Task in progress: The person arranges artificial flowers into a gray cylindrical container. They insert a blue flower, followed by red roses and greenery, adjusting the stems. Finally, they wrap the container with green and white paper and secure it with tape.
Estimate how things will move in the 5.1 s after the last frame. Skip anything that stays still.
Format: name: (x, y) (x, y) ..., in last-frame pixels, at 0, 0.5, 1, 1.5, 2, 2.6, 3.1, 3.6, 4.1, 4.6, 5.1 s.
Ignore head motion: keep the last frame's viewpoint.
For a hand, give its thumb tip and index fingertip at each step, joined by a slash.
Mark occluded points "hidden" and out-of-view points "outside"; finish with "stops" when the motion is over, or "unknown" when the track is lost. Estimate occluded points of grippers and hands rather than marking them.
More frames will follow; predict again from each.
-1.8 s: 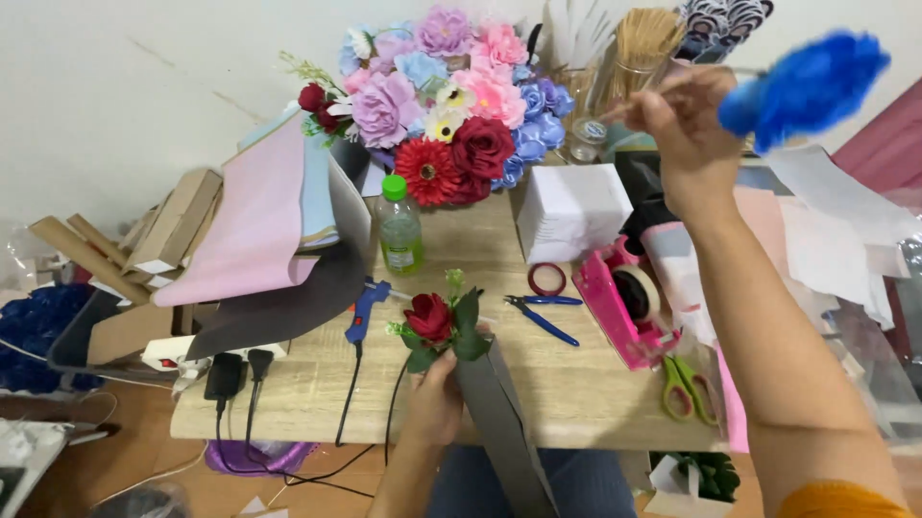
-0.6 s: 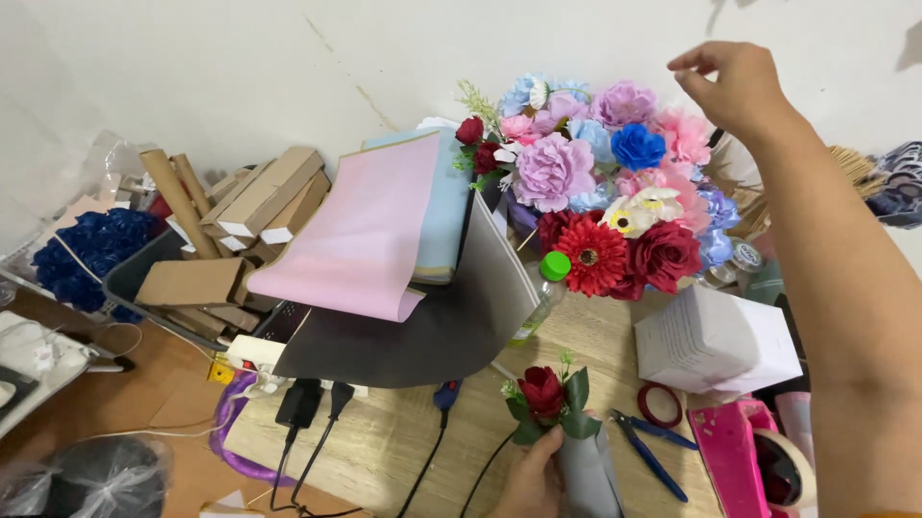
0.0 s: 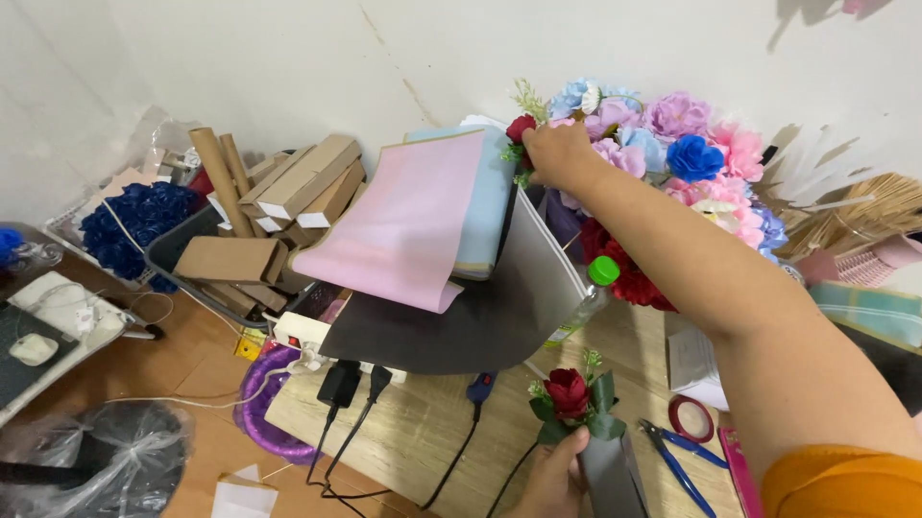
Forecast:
gray container with a red rose: (608, 468) (607, 474) (618, 502) outside outside outside outside outside outside outside outside
red rose stem with leaves: (543, 148) (547, 139) (657, 237) (895, 449) (800, 426) outside outside outside outside outside outside
left hand: (584, 427)/(574, 449) (585, 433)/(577, 430) (595, 452)/(608, 423) outside outside/(698, 508) outside outside outside outside outside outside
right hand: (533, 180)/(539, 146) (555, 141)/(558, 136) unknown

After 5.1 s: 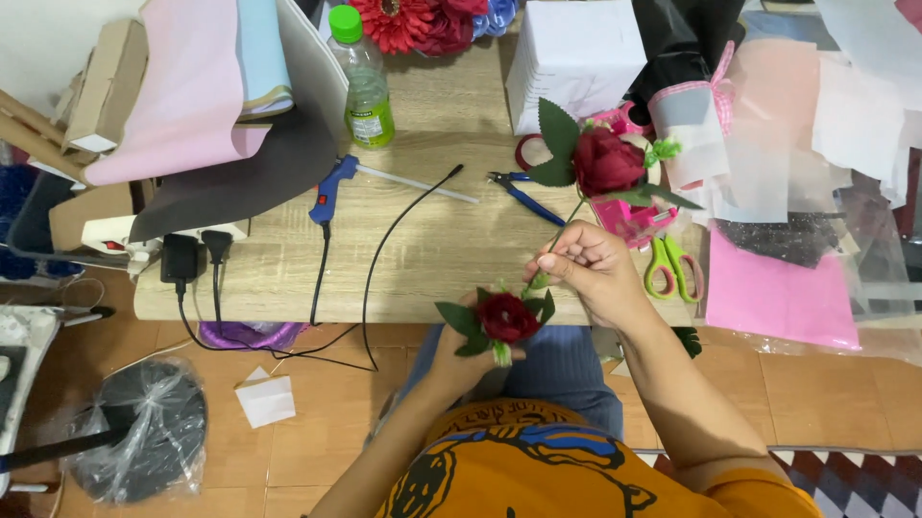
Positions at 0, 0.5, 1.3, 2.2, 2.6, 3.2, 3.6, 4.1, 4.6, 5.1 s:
gray container with a red rose: (500, 348) (503, 349) (510, 356) (510, 355) (497, 345) (499, 343) (497, 338) (496, 340) (508, 309) (523, 325)
red rose stem with leaves: (606, 164) (608, 195) (611, 201) (603, 209) (583, 240) (553, 248) (533, 266) (517, 269) (535, 167) (562, 192)
left hand: (524, 346)/(499, 292) (524, 341)/(519, 327) (527, 336)/(522, 323) (526, 336)/(522, 322) (515, 324)/(511, 303) (518, 333)/(508, 300) (518, 323)/(509, 292) (527, 323)/(502, 282) (515, 278)/(505, 242) (505, 273)/(507, 272)
right hand: (539, 261)/(546, 256) (539, 280)/(545, 274) (546, 285)/(555, 282) (543, 283)/(551, 284) (527, 301)/(533, 300) (536, 280)/(538, 277) (537, 293)/(540, 296) (529, 295)/(528, 298) (514, 333)/(508, 281) (524, 349)/(517, 303)

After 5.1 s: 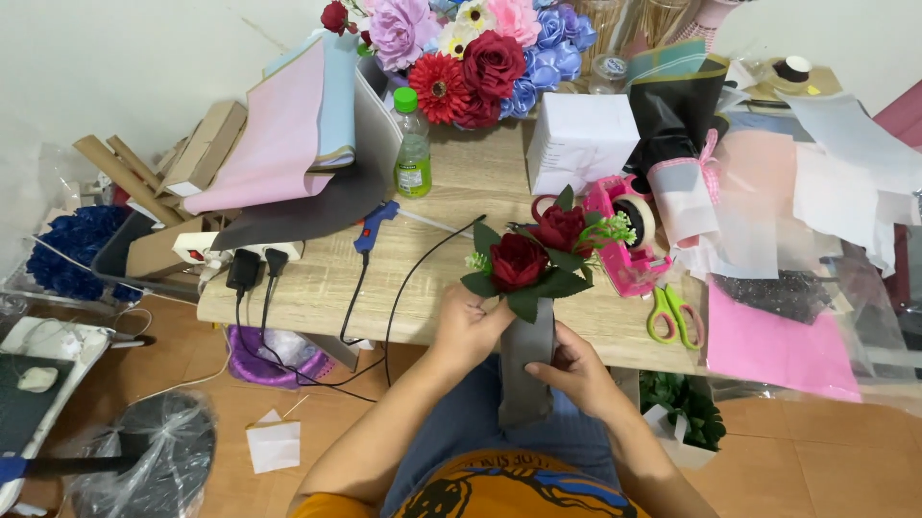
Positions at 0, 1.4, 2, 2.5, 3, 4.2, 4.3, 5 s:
gray container with a red rose: (526, 342) (518, 363) (516, 360) (517, 366) (500, 332) (514, 325) (518, 327) (526, 339)
red rose stem with leaves: (562, 229) (550, 280) (551, 268) (577, 276) (484, 188) (493, 199) (496, 201) (525, 215)
left hand: (511, 292)/(514, 293) (547, 305)/(535, 300) (561, 326)/(544, 267) (530, 360)/(523, 320) (492, 297)/(474, 266) (516, 301)/(494, 272) (519, 304)/(499, 275) (531, 318)/(513, 282)
right hand: (526, 368)/(522, 324) (520, 382)/(520, 344) (516, 387)/(513, 347) (519, 393)/(515, 366) (535, 396)/(525, 349) (564, 386)/(528, 367) (565, 385)/(527, 366) (559, 390)/(518, 363)

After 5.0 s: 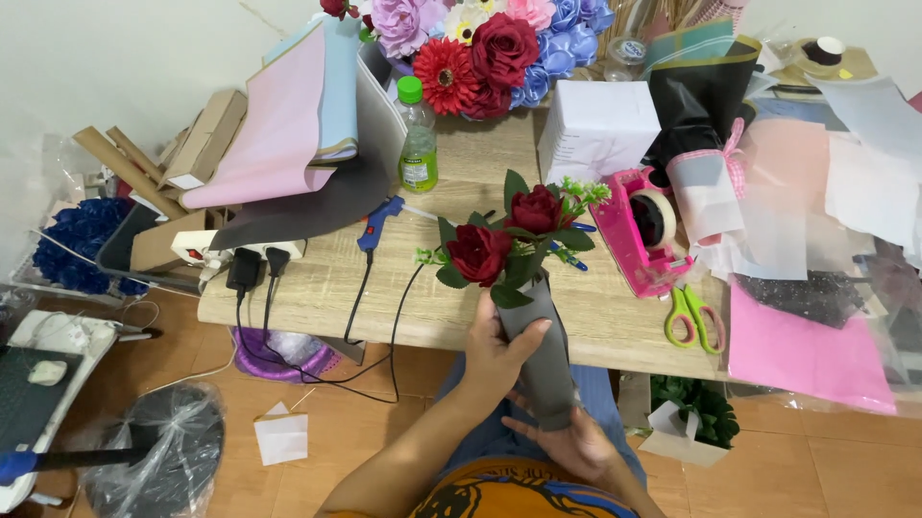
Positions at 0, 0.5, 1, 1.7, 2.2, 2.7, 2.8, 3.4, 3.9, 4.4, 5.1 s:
gray container with a red rose: (536, 342) (521, 320) (542, 352) (534, 350) (533, 351) (529, 350) (528, 352) (525, 355) (522, 357) (527, 356) (539, 323)
red rose stem with leaves: (536, 210) (486, 189) (579, 215) (579, 220) (579, 216) (580, 224) (576, 226) (571, 234) (566, 234) (588, 244) (596, 216)
left hand: (542, 322)/(522, 283) (517, 301)/(498, 276) (555, 329)/(541, 295) (549, 329)/(538, 289) (548, 330)/(537, 289) (545, 333)/(533, 293) (543, 332)/(533, 296) (538, 335)/(531, 300) (536, 335)/(530, 299) (545, 349)/(537, 309) (558, 319)/(547, 277)
right hand: (571, 396)/(527, 365) (584, 389)/(554, 367) (533, 420)/(529, 377) (514, 423)/(508, 402) (513, 414)/(505, 400) (516, 424)/(517, 418) (514, 424)/(513, 416) (513, 420)/(515, 412) (515, 419)/(512, 408) (512, 424)/(512, 407) (547, 303)/(548, 273)

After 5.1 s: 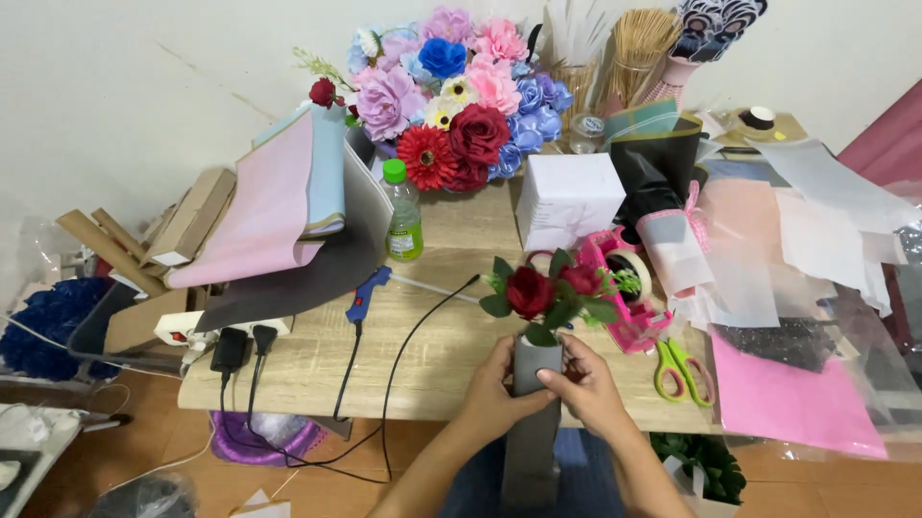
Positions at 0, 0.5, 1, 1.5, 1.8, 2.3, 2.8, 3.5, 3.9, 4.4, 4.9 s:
gray container with a red rose: (534, 391) (528, 382) (528, 386) (516, 388) (510, 386) (510, 390) (518, 394) stops
red rose stem with leaves: (579, 282) (564, 276) (559, 277) (544, 283) (513, 266) (525, 277) (546, 275) stops
small white paper sheet: (824, 240) (824, 240) (824, 240) (824, 240) (824, 240) (824, 240) (844, 246) (791, 274) (795, 243) (892, 183) (854, 237)
translucent peach paper sheet: (743, 227) (743, 227) (743, 227) (743, 227) (743, 227) (743, 227) (765, 217) (747, 216) (744, 215) (763, 227) (756, 214)
long translucent white paper sheet: (828, 180) (828, 180) (828, 180) (828, 180) (828, 180) (828, 180) (828, 180) (828, 180) (852, 198) (795, 173) (858, 192)
left hand: (552, 388)/(538, 344) (532, 377)/(521, 331) (528, 371)/(519, 336) (517, 370)/(508, 333) (500, 357)/(491, 340) (501, 363)/(494, 349) (514, 365)/(509, 341) stops
right hand: (540, 370)/(539, 339) (535, 362)/(534, 330) (535, 361)/(536, 331) (637, 356)/(629, 340) (763, 322)/(759, 314) (789, 295)/(799, 280) (870, 240)/(860, 214) (758, 317)/(741, 294) (792, 265)/(817, 202) (892, 200)/(914, 161) (706, 252)/(717, 230)

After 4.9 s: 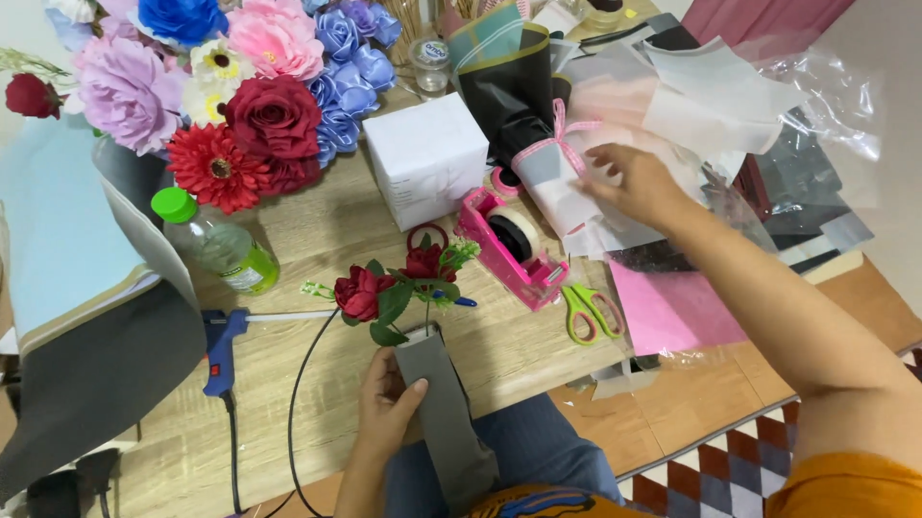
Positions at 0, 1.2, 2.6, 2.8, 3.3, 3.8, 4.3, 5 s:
gray container with a red rose: (438, 400) (432, 389) (401, 413) (390, 397) (379, 393) (377, 396) (362, 403) (359, 381)
red rose stem with leaves: (428, 263) (424, 268) (314, 214) (289, 206) (298, 206) (339, 218) (235, 224) (225, 205)
two-tone green wrapping paper: hidden hidden (502, 267) (473, 298) (444, 354) (441, 371) (494, 293) (470, 270)
black bouquet wrap with pink ribbon: (533, 138) (507, 131) (418, 387) stops
left hand: (422, 379)/(412, 350) (421, 374)/(409, 343) (354, 378)/(341, 332) (341, 365)/(327, 320) (364, 371)/(330, 319) (393, 399)/(348, 343) (348, 405)/(291, 355) (326, 368)/(272, 326)
right hand: (584, 185)/(590, 155) (548, 132)/(540, 141) (560, 321)/(547, 296) (520, 353)/(503, 327) (487, 437)/(477, 325) (435, 475)/(468, 333) (495, 371)/(499, 332) (496, 332)/(498, 288)

